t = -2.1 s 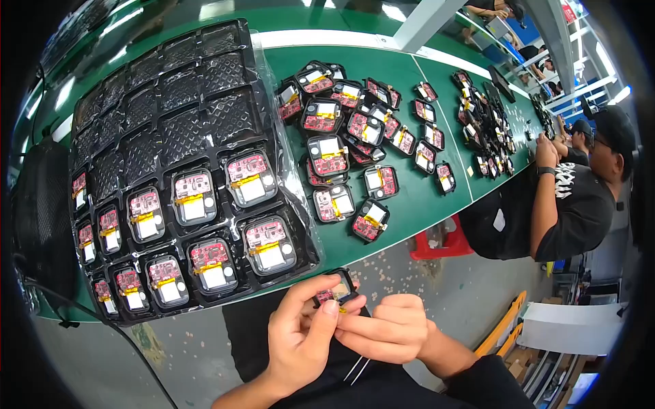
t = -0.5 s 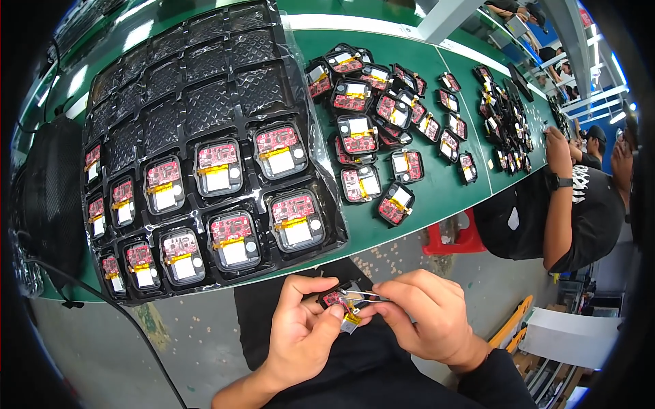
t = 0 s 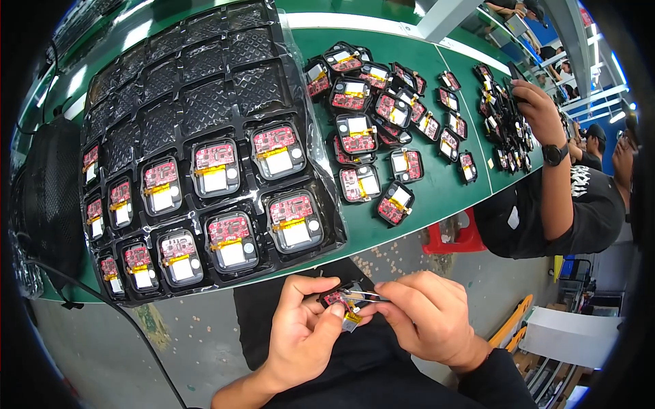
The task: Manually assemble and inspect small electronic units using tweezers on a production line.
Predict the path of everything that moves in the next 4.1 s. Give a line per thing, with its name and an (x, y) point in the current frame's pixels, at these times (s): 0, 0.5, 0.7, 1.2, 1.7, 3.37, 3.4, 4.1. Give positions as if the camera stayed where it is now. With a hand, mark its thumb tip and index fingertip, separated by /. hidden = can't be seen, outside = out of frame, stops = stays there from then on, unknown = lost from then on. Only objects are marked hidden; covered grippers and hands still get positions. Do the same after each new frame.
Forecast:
black unit with red circuit board: (343, 300) (349, 297) (346, 289) (343, 289) (334, 294) (329, 299) (329, 299) (333, 305)
left hand: (338, 305)/(327, 281) (340, 308)/(333, 278) (340, 311)/(335, 268) (347, 311)/(339, 267) (337, 307)/(324, 275) (331, 309)/(326, 277) (332, 308)/(326, 276) (335, 315)/(337, 285)
right hand: (375, 304)/(380, 287) (384, 300)/(388, 283) (386, 297)/(387, 282) (376, 294)/(375, 283) (374, 312)/(373, 296) (383, 285)/(386, 275) stops

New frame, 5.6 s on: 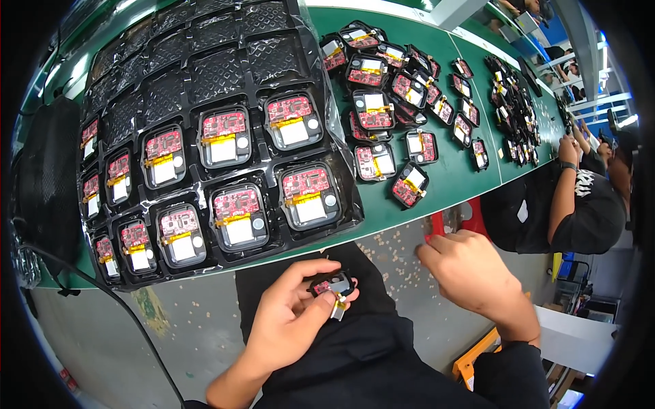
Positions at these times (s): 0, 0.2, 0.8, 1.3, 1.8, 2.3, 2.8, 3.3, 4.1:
metal tweezers: hidden (392, 253) (366, 291) (368, 283) (365, 275) (360, 266) (357, 275) (361, 283) (488, 126)
black unit with red circuit board: (332, 286) (320, 273) (328, 286) (327, 282) (326, 281) (333, 288) (326, 281) (323, 286) (452, 120)
left hand: (327, 295)/(332, 267) (323, 286)/(321, 256) (332, 287)/(327, 267) (330, 287)/(322, 268) (331, 293)/(326, 259) (334, 302)/(330, 259) (332, 287)/(326, 258) (326, 285)/(324, 269) (361, 316)/(363, 288)
right hand: (429, 263)/(435, 258) (409, 269)/(415, 264) (356, 297)/(361, 290) (342, 298)/(346, 289) unknown

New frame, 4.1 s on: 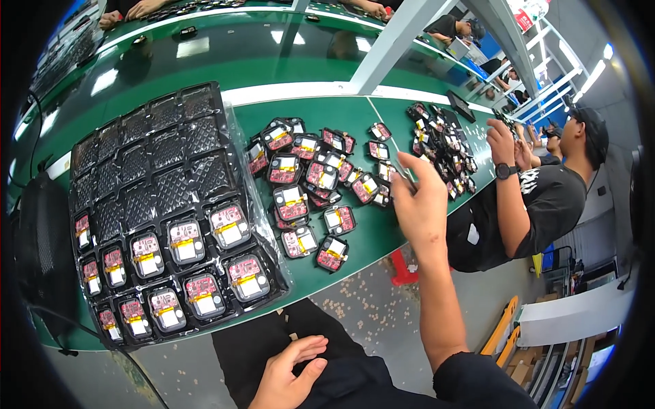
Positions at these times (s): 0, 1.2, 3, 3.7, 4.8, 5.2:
metal tweezers: (405, 178) (347, 373) (321, 325) (285, 330) (324, 350) hidden
black unit with red circuit board: hidden (313, 344) (281, 329) (276, 341) (298, 354) (284, 349)
left hand: (323, 360)/(320, 337) (314, 368)/(289, 318) (284, 345)/(274, 338) (274, 346)/(266, 325) (296, 363)/(298, 338) (285, 348)/(267, 312)
right hand: (399, 175)/(404, 155) (336, 292)/(338, 271) (313, 328)/(302, 322) (320, 345)/(308, 336) (349, 342)/(350, 335) (344, 303)/(347, 294)

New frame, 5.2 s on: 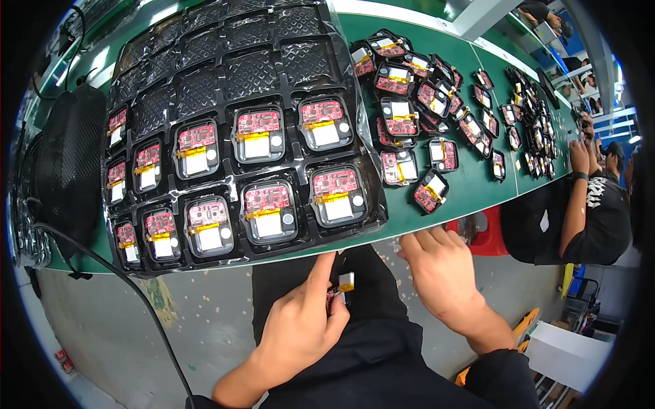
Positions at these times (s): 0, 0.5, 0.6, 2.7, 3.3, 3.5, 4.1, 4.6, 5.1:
black unit with red circuit board: (336, 297) (339, 294) (337, 291) (354, 277) (477, 119) (475, 102) stops
black unit with red circuit board: hidden hidden hidden hidden hidden hidden (513, 108) (441, 181) (349, 292)
left hand: (337, 297)/(331, 250) (340, 297)/(337, 273) (339, 294)/(335, 273) (347, 292)/(348, 268) (364, 313)/(366, 285) (362, 313)/(361, 287) (364, 301)/(368, 278) (360, 314)/(365, 282) (341, 317)/(338, 264)

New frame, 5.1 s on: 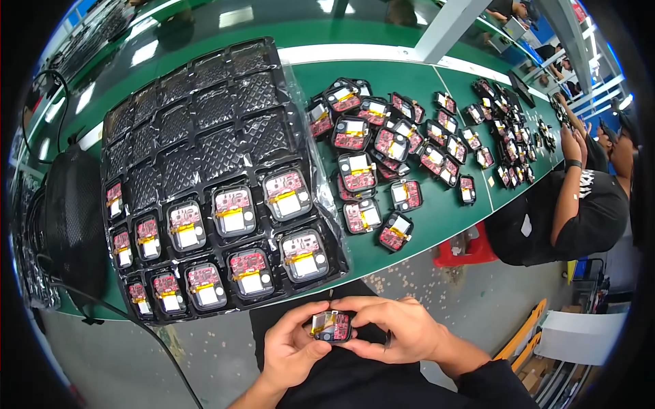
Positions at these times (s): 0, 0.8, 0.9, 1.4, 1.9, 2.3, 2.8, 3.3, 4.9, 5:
metal tweezers: hidden hidden (361, 316) (349, 314) (347, 309) (347, 312) (342, 311) (343, 311) (351, 315) (349, 318)
black unit with red circuit board: (332, 326) (339, 303) (333, 308) (326, 314) (327, 313) (326, 315) (319, 314) (319, 315) (327, 310) (324, 311)
left hand: (326, 347)/(321, 302) (338, 332)/(333, 311) (332, 328)/(326, 312) (328, 325)/(309, 307) (331, 324)/(313, 303) (330, 327)/(311, 306) (323, 325)/(304, 305) (324, 326)/(306, 306) (326, 328)/(318, 302) (324, 329)/(316, 301)
right hand: (348, 345)/(354, 320) (338, 318)/(334, 308) (335, 324)/(331, 309) (357, 330)/(357, 307) (354, 318)/(361, 301) (353, 318)/(360, 303) (345, 318)/(354, 302) (345, 318)/(356, 304) (318, 327)/(335, 300) (318, 328)/(334, 299)

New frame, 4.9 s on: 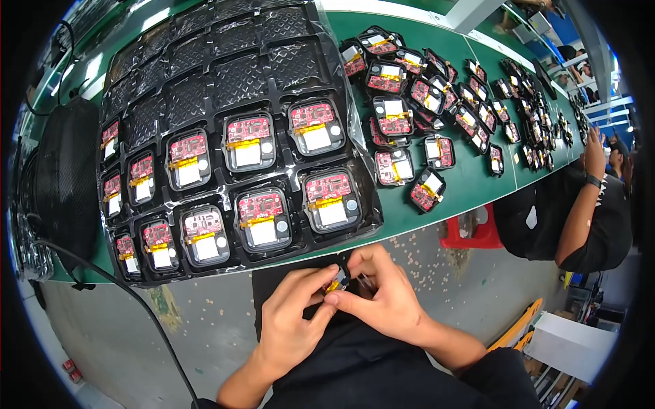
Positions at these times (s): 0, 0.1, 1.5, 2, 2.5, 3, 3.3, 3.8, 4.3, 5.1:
metal tweezers: (366, 283) (364, 287) (377, 284) (374, 277) hidden hidden hidden hidden (514, 99) (520, 91)
black unit with red circuit board: (337, 278) (333, 279) (325, 279) (326, 282) (342, 287) (429, 227) (439, 108) (447, 91) stops
left hand: (337, 298)/(332, 266) (334, 298)/(329, 265) (327, 283)/(323, 264) (327, 288)/(322, 265) (340, 302)/(337, 276) (369, 348)/(370, 276) (374, 345)/(383, 279) (369, 332)/(376, 269) (369, 329)/(375, 267) (368, 325)/(374, 265)
right hand: (330, 296)/(349, 266) (329, 297)/(348, 265) (348, 277)/(350, 268) (339, 283)/(342, 269) (344, 286)/(342, 270) (443, 223)/(447, 207) (460, 106)/(468, 84) (505, 106)/(510, 101) (498, 104)/(507, 95) (503, 110)/(511, 86)

